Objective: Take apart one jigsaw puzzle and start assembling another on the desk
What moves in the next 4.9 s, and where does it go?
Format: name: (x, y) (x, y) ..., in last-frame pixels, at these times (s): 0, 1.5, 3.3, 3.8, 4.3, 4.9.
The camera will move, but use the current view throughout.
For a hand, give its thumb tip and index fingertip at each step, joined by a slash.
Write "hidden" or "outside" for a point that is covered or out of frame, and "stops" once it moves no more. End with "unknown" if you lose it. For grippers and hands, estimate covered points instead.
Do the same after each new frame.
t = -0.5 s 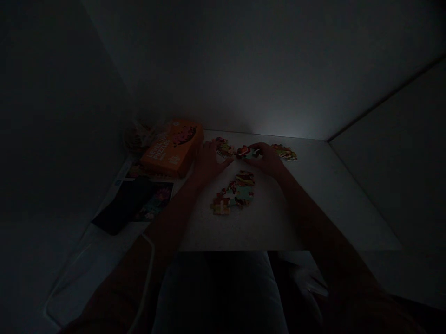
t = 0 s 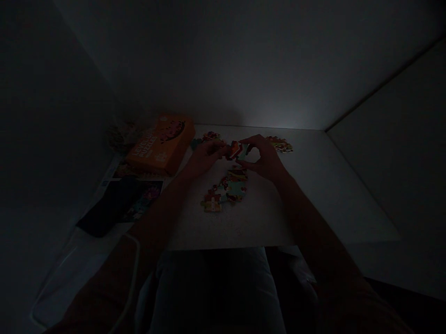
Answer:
teal and red puzzle piece: (240, 150) (242, 175) stops
red puzzle piece: (226, 150) (233, 150) (245, 165) hidden hidden hidden
pink and brown puzzle piece: hidden hidden hidden (223, 149) (236, 157) (242, 152)
left hand: (230, 148)/(226, 149) (229, 146)/(225, 148) (218, 158)/(214, 147) (231, 152)/(225, 151) (229, 147)/(224, 158) (215, 151)/(209, 144)
right hand: (237, 161)/(238, 144) (241, 163)/(241, 142) (245, 155)/(246, 147) (232, 162)/(231, 146) (232, 166)/(227, 146) (238, 163)/(244, 143)

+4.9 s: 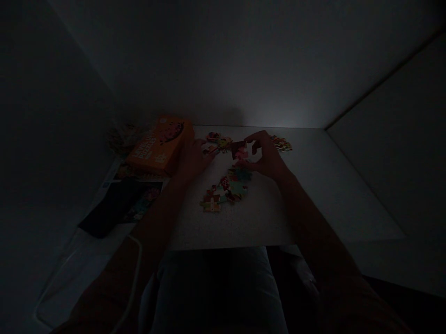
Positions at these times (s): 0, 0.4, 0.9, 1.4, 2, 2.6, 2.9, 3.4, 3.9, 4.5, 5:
pink and brown puzzle piece: (240, 152) (238, 169) stops
orange and white striped puzzle piece: hidden (210, 148) (210, 149) (231, 151) (269, 133) (274, 141) (274, 141) (274, 141) (274, 141) (274, 141) hidden
yellow-green and pink puzzle piece: (223, 143) (223, 143) (223, 143) (223, 143) (223, 143) (223, 143) (223, 144) (231, 152) (232, 151) (233, 150) (243, 140)
left hand: (215, 151)/(209, 144) (214, 157)/(211, 152) (213, 157)/(211, 144) (225, 160)/(227, 145) (218, 153)/(216, 140) (213, 153)/(210, 143) (213, 153)/(210, 143) (225, 150)/(225, 148) (229, 152)/(226, 152) (227, 147)/(222, 149) (220, 144)/(221, 145)
right hand: (237, 163)/(243, 143) (243, 166)/(245, 146) (237, 168)/(234, 155) (233, 164)/(233, 147) (262, 142)/(274, 131) (229, 147)/(237, 139) (222, 149)/(229, 140) (234, 159)/(237, 142) (232, 160)/(233, 141) (235, 160)/(234, 142) (243, 151)/(245, 133)

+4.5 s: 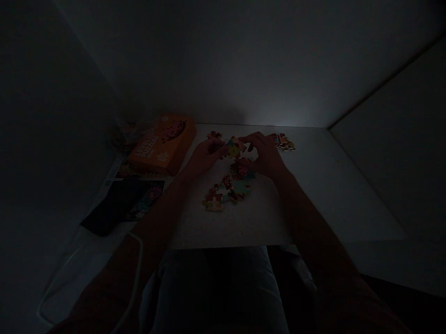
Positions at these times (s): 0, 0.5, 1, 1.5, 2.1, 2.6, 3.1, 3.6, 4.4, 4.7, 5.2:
yellow-green and pink puzzle piece: (236, 148) (246, 138) (245, 140) (244, 142) (246, 140) (245, 140) (242, 142) (244, 141) (242, 143) stops
left hand: (229, 146)/(224, 148) (223, 142)/(223, 143) (222, 144)/(222, 141) (223, 144)/(223, 140) (223, 142)/(221, 139) (223, 142)/(222, 139) (223, 141)/(221, 139) (222, 138)/(220, 137) (221, 139)/(221, 138) (219, 138)/(220, 137) (223, 143)/(220, 140)
right hand: (237, 159)/(236, 141) (246, 149)/(248, 132) (243, 151)/(248, 135) (240, 150)/(250, 137) (240, 149)/(253, 138) (239, 150)/(253, 138) (239, 151)/(252, 142) (242, 149)/(254, 143) (240, 152)/(253, 146) stops

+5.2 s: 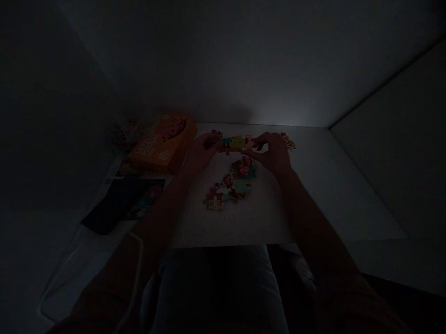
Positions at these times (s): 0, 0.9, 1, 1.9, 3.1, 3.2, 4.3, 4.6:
left hand: (224, 142)/(221, 139) (224, 141)/(221, 138) (223, 141)/(221, 138) (224, 141)/(222, 138) (224, 142)/(221, 139) (224, 142)/(221, 139) (230, 156)/(226, 136) (230, 156)/(226, 137)

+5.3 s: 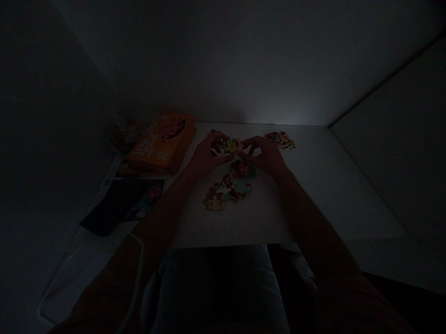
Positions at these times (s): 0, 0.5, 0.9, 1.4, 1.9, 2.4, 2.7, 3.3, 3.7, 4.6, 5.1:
yellow-green and pink puzzle piece: (234, 146) (234, 147) (236, 150) (283, 127) stops
red and tan puzzle piece: hidden hidden hidden (229, 144) (229, 144) (245, 137) hidden hidden hidden hidden hidden
brown and blue puzzle piece: (214, 133) (214, 133) (214, 133) (214, 133) (214, 133) (214, 133) (214, 133) (215, 138) (236, 145) (244, 135) (243, 136)
pink and red puzzle piece: hidden hidden hidden (207, 142) (205, 143) (205, 145) (204, 145) (204, 143) (228, 150) (230, 147) (231, 145)
left hand: (232, 158)/(226, 140) (234, 158)/(226, 143) (237, 162)/(231, 146) (219, 142)/(213, 137) (212, 145)/(210, 139) (214, 144)/(211, 141) (211, 146)/(208, 141) (216, 143)/(208, 137) (231, 147)/(228, 149) (229, 143)/(226, 145) (228, 142)/(224, 144)
right hand: (238, 155)/(240, 147) (238, 156)/(241, 148) (240, 161)/(239, 148) (273, 134)/(290, 130) (236, 150)/(236, 139) (247, 141)/(253, 138) (236, 139)/(244, 129) (211, 143)/(221, 135) (238, 147)/(245, 145) (252, 136)/(257, 136) (248, 140)/(254, 139)

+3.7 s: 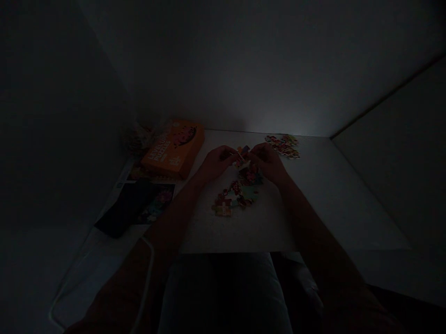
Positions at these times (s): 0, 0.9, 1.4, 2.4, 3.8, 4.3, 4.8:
brown and blue puzzle piece: (245, 153) (252, 144) (251, 145) (250, 146) (254, 150) (243, 160) (236, 163)
pink and red puzzle piece: (237, 158) (239, 155) (241, 153) (238, 156) (240, 172) (240, 172) hidden
left hand: (240, 155)/(236, 156) (238, 151)/(234, 152) (237, 150)/(233, 151) (239, 151)/(234, 149) (237, 156)/(232, 158) (233, 146)/(230, 152) (230, 156)/(230, 152)
right hand: (247, 155)/(253, 153) (260, 145)/(264, 145) (257, 149)/(262, 147) (255, 150)/(259, 148) (261, 145)/(264, 146) (251, 155)/(254, 155) (248, 163)/(248, 157)

